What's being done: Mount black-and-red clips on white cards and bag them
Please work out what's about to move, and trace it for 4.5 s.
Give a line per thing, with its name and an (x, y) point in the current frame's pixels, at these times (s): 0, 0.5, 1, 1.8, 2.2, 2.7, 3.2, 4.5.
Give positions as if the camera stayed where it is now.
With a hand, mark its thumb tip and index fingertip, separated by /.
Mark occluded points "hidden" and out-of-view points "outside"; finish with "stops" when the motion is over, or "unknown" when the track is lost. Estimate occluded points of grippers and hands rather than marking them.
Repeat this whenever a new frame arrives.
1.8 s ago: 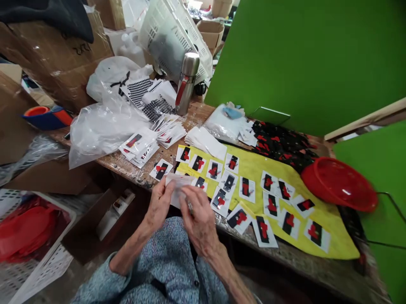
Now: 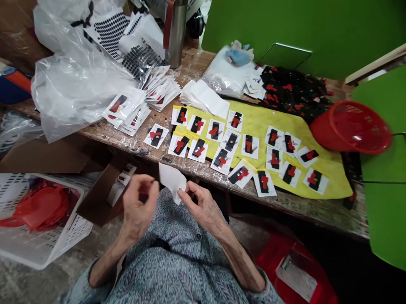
white and clear plastic pouch: (172, 181) (176, 182) (176, 181) (188, 195) (188, 198) (189, 196) (192, 199) (185, 193)
left hand: (162, 184)/(155, 181) (176, 191)/(175, 202) (173, 193)/(171, 203) (181, 186)/(180, 181) (187, 191)/(186, 192) (186, 189)/(181, 179) (196, 211)/(196, 183) (185, 197)/(188, 180)
right hand: (180, 190)/(187, 201) (177, 193)/(179, 202) (187, 193)/(178, 195) (195, 193)/(187, 189) (199, 198)/(194, 199) (194, 193)/(192, 196) (186, 191)/(189, 200) (221, 162)/(228, 158)

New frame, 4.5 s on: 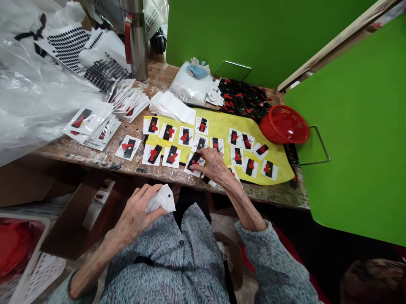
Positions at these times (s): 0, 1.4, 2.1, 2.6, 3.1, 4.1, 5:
white and clear plastic pouch: (161, 200) (159, 197) (164, 210) (159, 196) (165, 197) (157, 198) (169, 193)
white card with black-and-red clip: (195, 164) (165, 193) (166, 206) (161, 198) (167, 198) hidden (170, 194)
left hand: (161, 204)/(163, 187) (163, 201)/(161, 183) (164, 213)/(168, 194) (164, 203)/(160, 213) (165, 205)/(163, 213) (167, 208)/(166, 216) (171, 203)/(168, 212)
right hand: (192, 164)/(198, 160) (169, 190)/(165, 198) (163, 204)/(172, 211) (167, 202)/(172, 208) (169, 200)/(176, 208) (169, 207)/(171, 209) (173, 199)/(178, 205)

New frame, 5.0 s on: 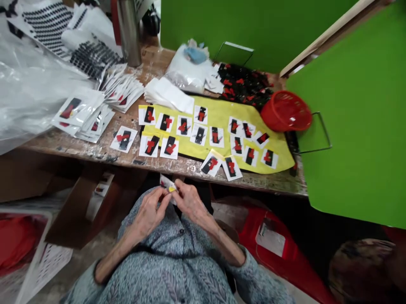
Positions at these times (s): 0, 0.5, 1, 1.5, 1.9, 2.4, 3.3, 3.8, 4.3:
white and clear plastic pouch: (167, 186) (164, 186) (161, 188) (158, 189) (156, 190) (160, 194) (154, 189) (164, 199) (157, 201)
white card with black-and-red clip: (169, 187) (165, 187) (163, 189) (159, 190) (157, 192) (158, 194) (152, 191) (161, 202) (151, 207)
left hand: (169, 196)/(167, 204) (168, 198)/(164, 206) (169, 196)/(163, 202) (167, 194)/(164, 200) (164, 197)/(162, 199) (158, 195)/(160, 188) (164, 197)/(163, 205) (166, 190)/(166, 195) (163, 188)/(164, 193)
right hand: (172, 191)/(177, 197) (170, 190)/(176, 197) (171, 193)/(175, 197) (172, 197)/(166, 194) (165, 203)/(165, 205) (167, 193)/(170, 199) (164, 192)/(170, 197) (163, 198)/(173, 201) unknown

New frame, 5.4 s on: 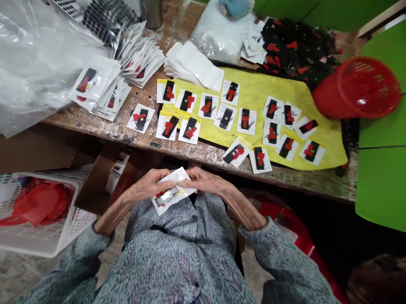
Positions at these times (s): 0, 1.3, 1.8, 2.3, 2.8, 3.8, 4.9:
white and clear plastic pouch: (172, 191) (166, 170) (304, 168) (344, 128) (263, 75) stops
white card with black-and-red clip: (167, 196) (164, 177) (300, 173) (343, 134) (263, 77) stops
left hand: (177, 184)/(172, 187) (167, 151)/(164, 160) (194, 152)/(187, 147) (195, 151)/(188, 150) (194, 148)/(188, 150) (198, 150)/(188, 151) (193, 150)/(187, 152)
right hand: (179, 189)/(180, 192) (184, 158)/(186, 168) (350, 161)/(330, 156) (393, 112)/(379, 115) (295, 61)/(286, 67) unknown

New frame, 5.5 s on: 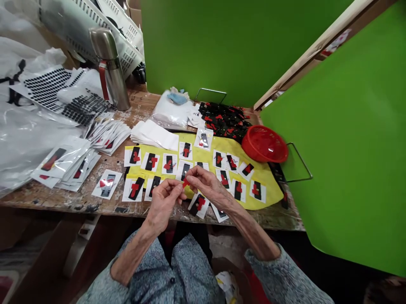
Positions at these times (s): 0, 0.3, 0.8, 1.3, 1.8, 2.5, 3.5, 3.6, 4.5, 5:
small red clip piece: (185, 182) (185, 171) stops
white and clear plastic pouch: hidden hidden (158, 133) (160, 132) (150, 182) (139, 227) (128, 225) (128, 225) (138, 236) (148, 244)
left hand: (188, 184)/(183, 187) (184, 193)/(182, 190) (182, 208)/(185, 212) (172, 201)/(176, 205) (146, 171)/(151, 165) (124, 229)/(126, 228) (139, 237)/(140, 247) (139, 235)/(139, 246) (128, 233)/(147, 227) (146, 232)/(148, 226)
right hand: (186, 176)/(189, 180) (186, 166)/(188, 170) (160, 140)/(163, 129) (167, 125)/(168, 126) (162, 170)/(167, 165) (150, 233)/(161, 242) (148, 236)/(139, 231) (147, 238)/(139, 230) (161, 232)/(155, 230) (159, 247)/(153, 230)

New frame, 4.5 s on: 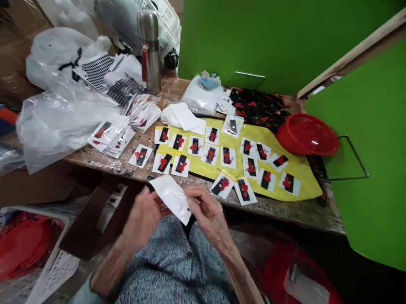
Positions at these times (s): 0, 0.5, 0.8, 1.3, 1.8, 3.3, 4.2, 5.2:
white and clear plastic pouch: (171, 198) (179, 207) (178, 209) (183, 215) (181, 213) (183, 211) (176, 215) (169, 201)
white card with black-and-red clip: (222, 186) (222, 186) (222, 186) (222, 186) (223, 186) (194, 201) (182, 211) (177, 206)
left hand: (166, 192)/(178, 194) (177, 197)/(177, 195) (174, 194)/(173, 206) (187, 221)/(187, 202) (182, 218)/(182, 207) (185, 216)/(183, 196) (186, 221)/(177, 207) (176, 212)/(175, 224)
right hand: (192, 199)/(186, 197) (190, 210)/(183, 198) (186, 209)/(180, 207) (181, 208)/(184, 215) (226, 186)/(229, 175) (192, 198)/(195, 198) (184, 212)/(189, 221) (177, 212)/(181, 218)

